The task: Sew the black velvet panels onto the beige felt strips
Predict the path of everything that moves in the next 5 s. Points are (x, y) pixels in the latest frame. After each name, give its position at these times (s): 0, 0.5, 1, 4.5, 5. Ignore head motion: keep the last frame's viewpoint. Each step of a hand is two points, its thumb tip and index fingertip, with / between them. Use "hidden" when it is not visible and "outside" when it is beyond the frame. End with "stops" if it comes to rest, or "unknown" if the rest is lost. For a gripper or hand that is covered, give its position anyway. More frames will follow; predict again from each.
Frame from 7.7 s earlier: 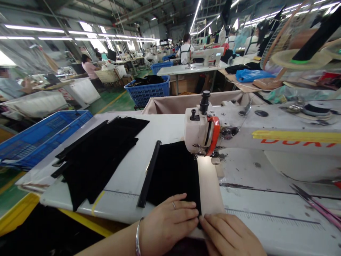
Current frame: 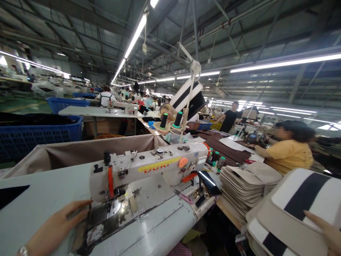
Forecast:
stack of white panels with black stripe: hidden (252, 153) (32, 200) (161, 194) (161, 194)
beige felt strip: hidden hidden hidden (175, 233) outside

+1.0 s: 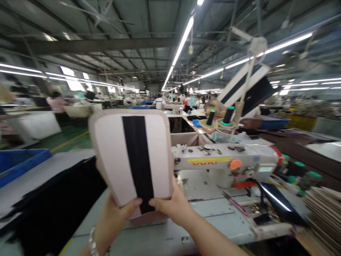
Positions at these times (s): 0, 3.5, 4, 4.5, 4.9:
stack of white panels with black stripe: (136, 162) (208, 189) stops
beige felt strip: hidden (226, 228) (167, 249) (171, 230) (170, 229)
right hand: (150, 205)/(160, 175) outside unknown

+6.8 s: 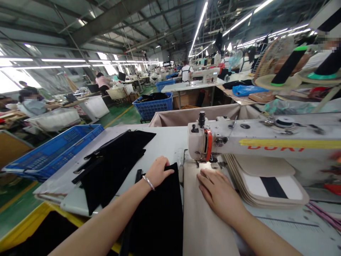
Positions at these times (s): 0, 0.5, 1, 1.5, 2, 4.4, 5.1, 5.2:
beige felt strip: (205, 217) (206, 218) (219, 218) (221, 219) (220, 219) hidden (210, 177) (210, 176)
black velvet panel: (157, 213) (135, 204) (181, 214) (182, 213) (183, 206) (179, 171) (178, 154) (178, 153)
left hand: (175, 169)/(171, 168) (145, 154)/(151, 156) (194, 168)/(195, 168) (194, 168)/(195, 167) (195, 174)/(200, 172) (199, 224)/(208, 219) (198, 191)/(204, 190) (198, 188)/(203, 186)

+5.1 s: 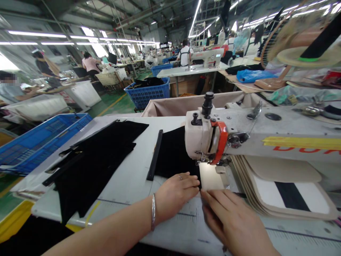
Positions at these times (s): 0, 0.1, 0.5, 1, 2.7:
beige felt strip: (211, 178) (210, 176) (208, 169) (208, 167) hidden
black velvet panel: (172, 153) (171, 151) (172, 142) (171, 137) (174, 111)
left hand: (196, 196)/(202, 193) (195, 191)/(202, 189) (197, 177)/(199, 177) (192, 167)/(196, 168) (184, 159)/(189, 154)
right hand: (209, 208)/(202, 195) (209, 204)/(202, 191) (205, 192)/(201, 176) (200, 185)/(200, 167) (259, 177)/(271, 159)

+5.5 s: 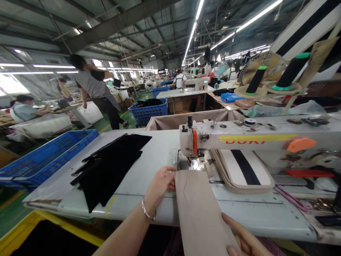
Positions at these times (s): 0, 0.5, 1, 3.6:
beige felt strip: (201, 213) (195, 213) (196, 206) (193, 190)
left hand: (173, 171)/(173, 168) (170, 167)/(171, 169) (192, 186)/(195, 173) unknown

